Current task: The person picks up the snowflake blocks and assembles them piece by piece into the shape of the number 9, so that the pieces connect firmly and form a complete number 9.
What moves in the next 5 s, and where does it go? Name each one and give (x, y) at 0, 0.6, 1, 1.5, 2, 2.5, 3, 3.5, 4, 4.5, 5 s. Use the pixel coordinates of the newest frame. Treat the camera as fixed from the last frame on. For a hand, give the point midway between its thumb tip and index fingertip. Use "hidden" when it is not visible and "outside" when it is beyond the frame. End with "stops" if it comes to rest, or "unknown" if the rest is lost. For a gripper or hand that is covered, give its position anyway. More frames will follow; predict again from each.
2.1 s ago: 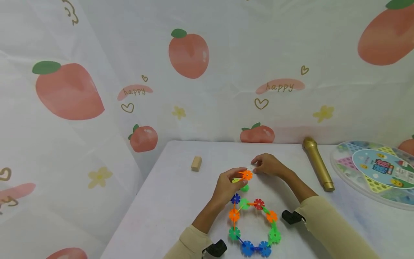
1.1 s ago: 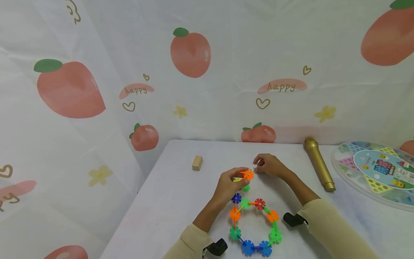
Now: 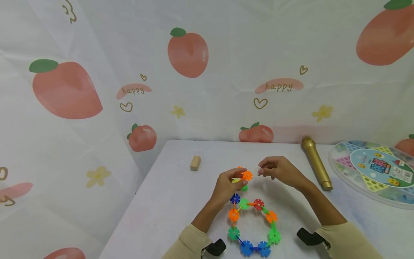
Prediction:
white snowflake block: (257, 170) (256, 170) (256, 171) (255, 172) (254, 173) (252, 172) (250, 172) stops
right hand: (258, 172) (256, 171) (257, 172) (256, 173) (255, 174) (252, 174) (250, 179) (243, 182) (242, 187) (242, 187) (246, 188)

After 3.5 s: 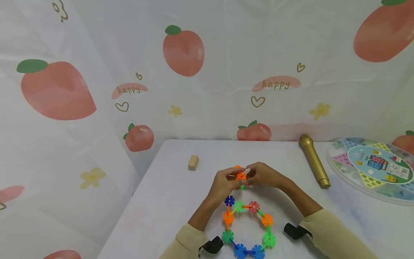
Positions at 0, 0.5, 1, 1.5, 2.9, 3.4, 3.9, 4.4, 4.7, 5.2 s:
green snowflake block: (243, 187) (243, 187) (242, 188) (246, 185) (256, 169) (256, 170) (254, 171) stops
right hand: (241, 182) (240, 186) (240, 187) (244, 187) (256, 169) (255, 169) (253, 170) stops

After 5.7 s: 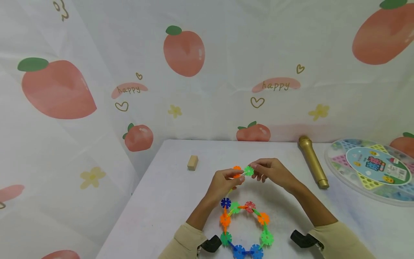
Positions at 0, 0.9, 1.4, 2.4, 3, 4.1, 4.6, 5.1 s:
orange snowflake block: (237, 169) (237, 169) (238, 171) hidden hidden (255, 170) stops
right hand: (249, 169) (243, 169) (240, 168) (237, 170) (246, 176) (256, 171) stops

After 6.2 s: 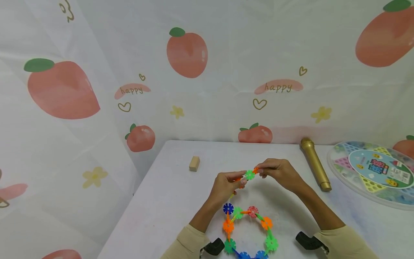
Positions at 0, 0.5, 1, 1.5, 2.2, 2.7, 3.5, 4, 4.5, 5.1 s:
multicolored snowflake block assembly: (246, 222) (248, 223) (249, 223) (250, 223) (249, 223) (249, 223) (249, 224) (251, 221) (252, 213) (252, 197)
right hand: (256, 172) (256, 173) (256, 174) (256, 173) (260, 175) (261, 200) (260, 224) (264, 221) (265, 204) (268, 197)

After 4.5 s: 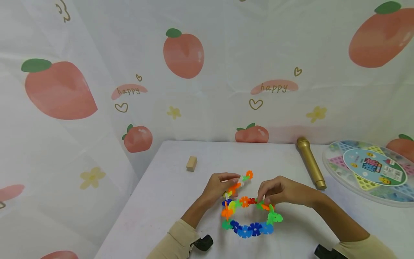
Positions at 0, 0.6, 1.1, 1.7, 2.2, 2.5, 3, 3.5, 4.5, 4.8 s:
multicolored snowflake block assembly: (248, 212) (249, 196) (250, 186) (251, 169) (250, 162) (251, 165) (249, 171) (248, 173) (247, 176) (246, 177)
white snowflake block: (241, 183) hidden hidden hidden (258, 190) (262, 199) (262, 209) (252, 213) (232, 210) (234, 210)
green snowflake block: (245, 179) hidden hidden hidden (263, 191) (267, 202) (267, 213) (255, 219) (229, 215) (224, 213)
orange snowflake block: (250, 174) (251, 177) (255, 175) (262, 178) (268, 193) (274, 206) (274, 217) (261, 223) (224, 217) (218, 215)
left hand: (237, 179) (238, 180) (240, 180) (237, 182) (244, 184) (245, 185) (244, 184) (240, 176) (248, 176) (251, 178)
right hand: (261, 203) (264, 196) (269, 183) (273, 166) (272, 157) (272, 156) (268, 161) (265, 168) (261, 163) (258, 159)

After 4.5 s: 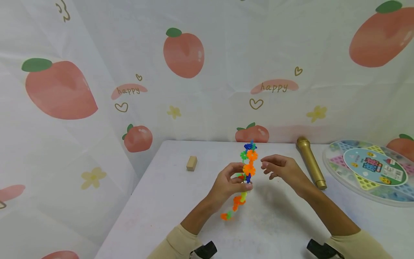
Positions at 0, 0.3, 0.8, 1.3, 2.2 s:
multicolored snowflake block assembly: (247, 176) (247, 176) (247, 180) (255, 182) (260, 184)
white snowflake block: (233, 210) (235, 210) (237, 211) (239, 211) (252, 211)
green snowflake block: (230, 214) (224, 212) (224, 214) (233, 214) (246, 214)
orange snowflake block: (224, 217) (218, 215) (218, 217) (226, 217) (237, 219)
left hand: (248, 176) (251, 178) (254, 183) (248, 190) (247, 213)
right hand: (261, 163) (259, 159) (258, 164) (268, 165) (274, 170)

